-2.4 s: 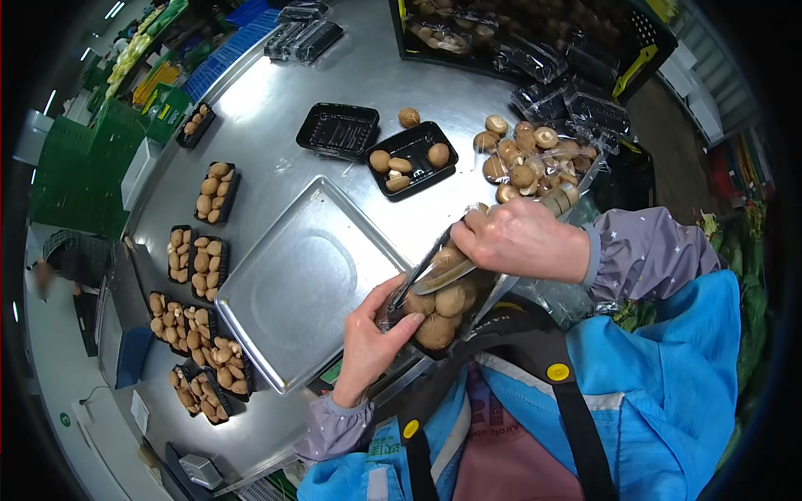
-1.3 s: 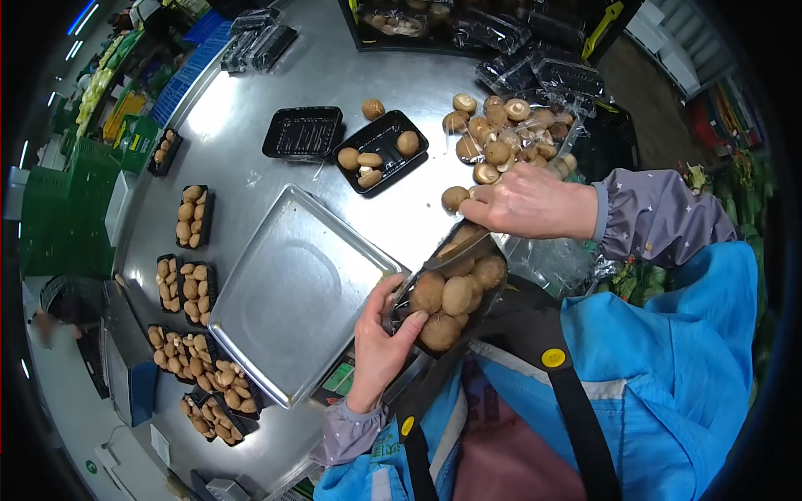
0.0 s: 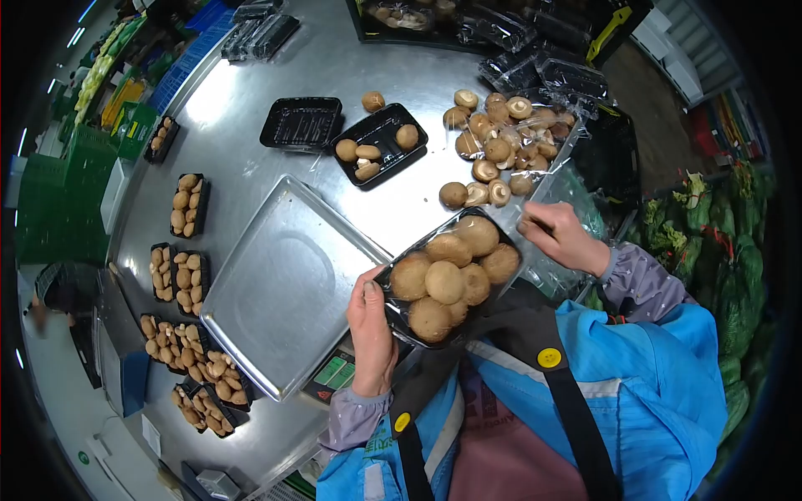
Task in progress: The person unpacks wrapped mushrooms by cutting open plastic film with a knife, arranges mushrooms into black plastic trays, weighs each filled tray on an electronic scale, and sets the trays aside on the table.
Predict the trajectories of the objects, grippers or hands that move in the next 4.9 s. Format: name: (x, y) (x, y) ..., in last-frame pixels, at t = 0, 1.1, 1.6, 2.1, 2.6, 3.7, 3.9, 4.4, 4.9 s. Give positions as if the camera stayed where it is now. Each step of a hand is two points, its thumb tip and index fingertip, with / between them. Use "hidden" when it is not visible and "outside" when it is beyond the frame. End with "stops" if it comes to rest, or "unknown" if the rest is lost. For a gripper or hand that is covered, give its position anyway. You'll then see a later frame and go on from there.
curved knife: (531, 225) hidden (528, 188) (563, 148) (452, 136) (317, 240) (297, 278) stops
black tray of mushrooms: (449, 278) (459, 299) (455, 259) (470, 187) (319, 271) (293, 291) stops
clear plastic film: (495, 257) (489, 254) (522, 302) (506, 293) hidden hidden hidden hidden hidden
brown mushroom: (367, 152) (367, 152) (367, 152) (367, 152) (367, 152) (314, 266) (280, 272) (305, 288) (305, 292)
brown mushroom: (367, 170) (367, 170) (367, 170) (367, 170) (367, 170) (326, 299) (249, 334) (253, 293) (257, 298)
left hand: (366, 280)/(385, 271) (379, 273)/(418, 263) (338, 228)/(394, 218) (426, 240)/(417, 222) (272, 318)/(280, 297) (327, 320)/(281, 310) (254, 340)/(224, 341) (255, 305)/(224, 300) (279, 259)/(255, 261)
right hand: (521, 234)/(527, 226) (479, 279)/(470, 261) (519, 225)/(502, 210) (549, 147)/(528, 152) (429, 156)/(429, 149) (313, 293)/(302, 273) (293, 281)/(250, 263) (316, 288)/(291, 271) (308, 291)/(295, 270)

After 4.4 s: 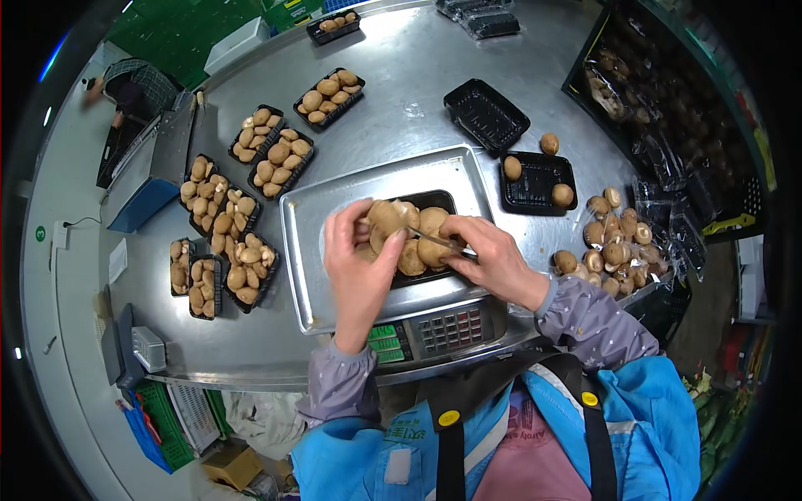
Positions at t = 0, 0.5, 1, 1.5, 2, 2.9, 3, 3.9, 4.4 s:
curved knife: (451, 245) (446, 242) (461, 205) (412, 204) (414, 204) (487, 189) (488, 191) (453, 196) (550, 189)
black tray of mushrooms: (403, 240) (403, 240) (403, 240) (403, 240) (403, 240) (403, 240) (403, 240) (310, 166) (248, 140)
brown mushroom: (435, 250) (431, 254) (429, 252) (429, 252) (429, 252) (429, 252) (429, 252) (329, 165) hidden
brown mushroom: (386, 219) (384, 227) (383, 235) (382, 242) (379, 244) (375, 246) (375, 246) (280, 170) hidden
left hand: (396, 233)/(369, 206) (439, 211)/(414, 195) (417, 190)/(398, 196) (406, 260)/(382, 213) (421, 273)/(388, 213) (301, 266)/(277, 238) (303, 268)/(280, 240) (276, 224)/(262, 194) (243, 180)/(241, 176)
right hand: (452, 259)/(448, 230) (445, 257)/(450, 231) (449, 232)/(455, 207) (418, 221)/(414, 194) (423, 222)/(413, 202) (464, 208)/(460, 193) (465, 211)/(462, 197) (433, 213)/(422, 201) (534, 202)/(528, 199)

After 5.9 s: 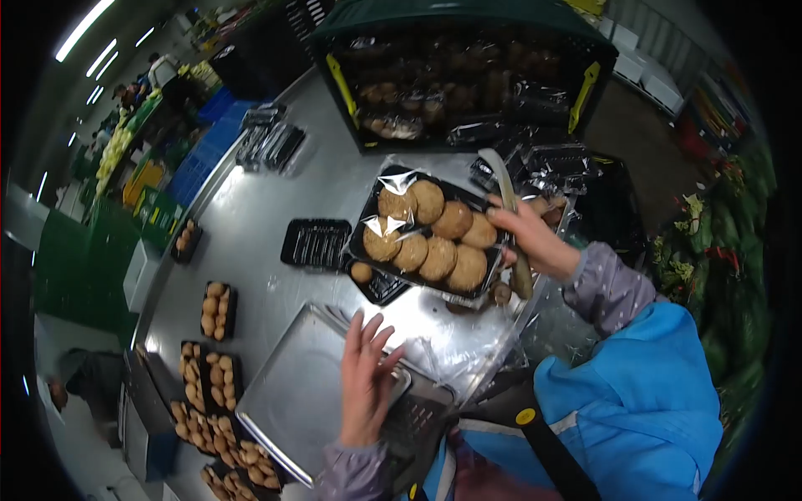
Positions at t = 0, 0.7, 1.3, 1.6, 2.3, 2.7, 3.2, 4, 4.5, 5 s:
curved knife: (509, 200) (496, 352) (479, 348) (472, 351) (594, 249) (479, 319) (514, 281) (493, 304) (493, 301) (559, 278)
black tray of mushrooms: (426, 234) (480, 370) (476, 370) (479, 366) (453, 347) (481, 360) (485, 360) (501, 369) (495, 366) (430, 330)
clear plastic film: (424, 232) (484, 372) (478, 369) (479, 365) (456, 350) (486, 353) (494, 313) (500, 359) (499, 361) (537, 341)
left hand: (365, 343)/(360, 315) (480, 366)/(464, 342) (478, 365)/(461, 345) (484, 366)/(464, 343) (407, 342)/(425, 333) (457, 347)/(452, 332) (460, 352)/(459, 329) (489, 365)/(476, 330) (488, 348)/(477, 335) (380, 351)/(400, 327)
right hand: (489, 212)/(481, 207) (514, 320)/(511, 313) (487, 335)/(473, 326) (480, 340)/(475, 328) (595, 263)/(600, 256) (500, 317)/(496, 300) (513, 298)/(517, 293) (484, 324)/(491, 322) (491, 324)/(492, 324) (564, 300)/(572, 296)

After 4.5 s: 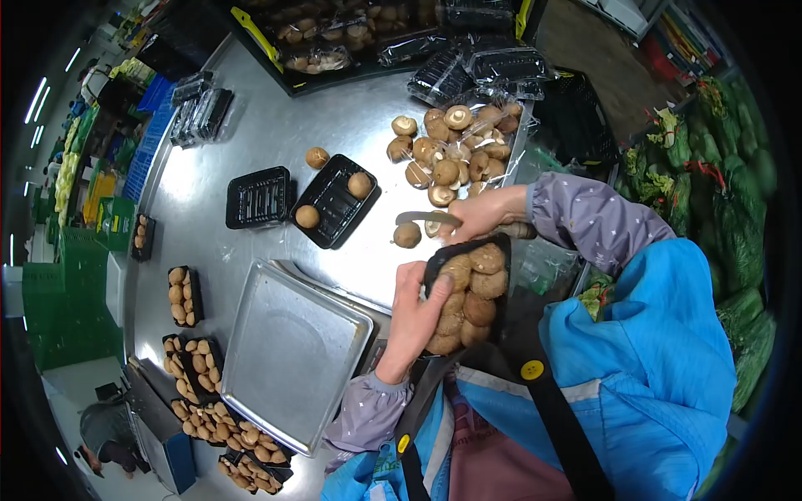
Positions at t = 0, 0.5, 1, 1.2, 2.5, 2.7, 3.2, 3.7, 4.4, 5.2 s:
curved knife: (451, 222) (524, 189) (380, 187) (337, 190) (307, 221) hidden hidden hidden (298, 306) (270, 309)
black tray of mushrooms: (466, 296) (381, 266) (282, 349) (292, 352) stops
clear plastic film: (466, 291) (509, 263) (505, 257) hidden hidden hidden hidden hidden hidden hidden
round brown mushroom: (306, 217) (306, 217) (306, 217) (306, 217) (303, 220) (281, 224) (274, 378) stops
round brown mushroom: (358, 184) (358, 184) (358, 184) hidden hidden (295, 219) (265, 360) (277, 361) (277, 361) (274, 371)
left hand: (448, 277)/(435, 264) (324, 301)/(345, 268) (277, 393)/(281, 370) (304, 402)/(317, 382) (269, 425)/(264, 418) (270, 428)/(264, 420) (273, 435)/(265, 428) (271, 446)/(262, 439) (267, 457)/(258, 448) (294, 410)/(265, 395)
right hand: (453, 249)/(455, 248) (535, 213)/(543, 208) (394, 181)/(387, 172) (359, 192)/(349, 181) (314, 231)/(305, 211) (288, 242)/(276, 217) (279, 383)/(246, 364) (275, 356)/(253, 335) (310, 336)/(293, 318) (275, 327)/(271, 306)

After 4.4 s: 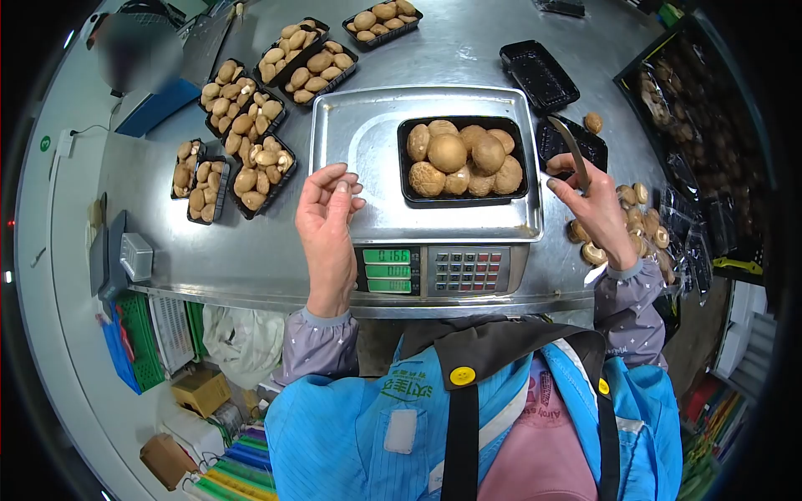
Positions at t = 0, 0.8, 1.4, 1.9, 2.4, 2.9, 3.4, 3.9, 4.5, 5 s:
curved knife: (580, 169) (543, 134) (511, 146) (522, 153) (567, 170) (626, 177) (602, 125) (671, 184) (733, 275) (650, 272)
black tray of mushrooms: (462, 160) (462, 160) (236, 173) (222, 245) (204, 195) hidden hidden hidden hidden hidden
black tray of mushrooms: (702, 257) (702, 257) (702, 257) (702, 257) (702, 257) (702, 257) (702, 257) (711, 277) (722, 236) (617, 245)
clear plastic film: hidden hidden hidden hidden hidden hidden hidden (707, 276) (717, 228) (604, 242)
round brown mushroom: (487, 153) (469, 152) hidden hidden hidden hidden hidden hidden hidden hidden
left hand: (343, 184)/(343, 166) (411, 189)/(395, 147) (232, 225)/(207, 206) (224, 281)/(206, 275) (203, 224)/(199, 226) (218, 161)/(213, 166) (293, 83)/(289, 79) (337, 77)/(332, 62) (566, 180)/(545, 146) (583, 242)/(577, 200)
right hand: (552, 186)/(553, 163) (529, 143)/(539, 132) (485, 170)/(477, 158) (496, 175)/(491, 166) (541, 174)/(541, 170) (610, 189)/(615, 181) (601, 139)/(605, 132) (693, 266)/(706, 246) (728, 260)/(722, 255) (650, 281)/(659, 271)

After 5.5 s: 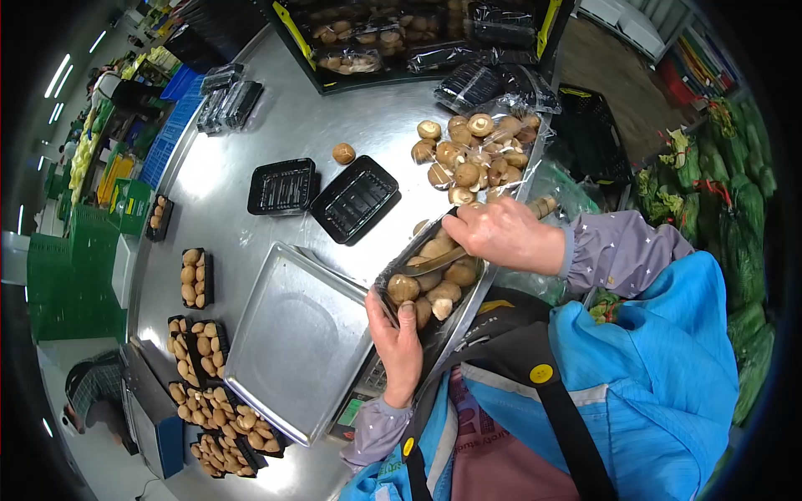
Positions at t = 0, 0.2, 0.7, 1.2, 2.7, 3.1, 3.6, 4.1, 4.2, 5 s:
curved knife: (451, 257) (485, 216) (451, 254) (519, 248) (511, 225) (497, 234) (540, 204) (556, 160) (539, 163) hidden
black tray of mushrooms: (430, 276) (432, 271) (437, 271) (447, 250) (474, 295) (473, 295) (480, 279) (483, 191) (473, 209) (270, 359)
clear plastic film: (430, 276) (435, 268) (435, 275) (492, 235) (526, 314) (520, 312) (511, 312) (475, 276) (503, 311) (503, 311)
left hand: (408, 303)/(382, 280) (398, 300)/(381, 280) (398, 288)/(394, 272) (376, 273)/(398, 258) (413, 284)/(430, 274) (402, 281)/(427, 271) (405, 257)/(429, 253) (450, 278)/(432, 245) (424, 275)/(406, 241) (258, 396)/(261, 389)
right hand: (473, 225)/(469, 219) (501, 205)/(491, 197) (449, 265)/(439, 237) (518, 237)/(524, 228) (499, 249)/(501, 256) (507, 265)/(492, 242) (525, 224)/(515, 226) (537, 165)/(532, 181) (523, 175)/(517, 188) (457, 109)/(455, 82)

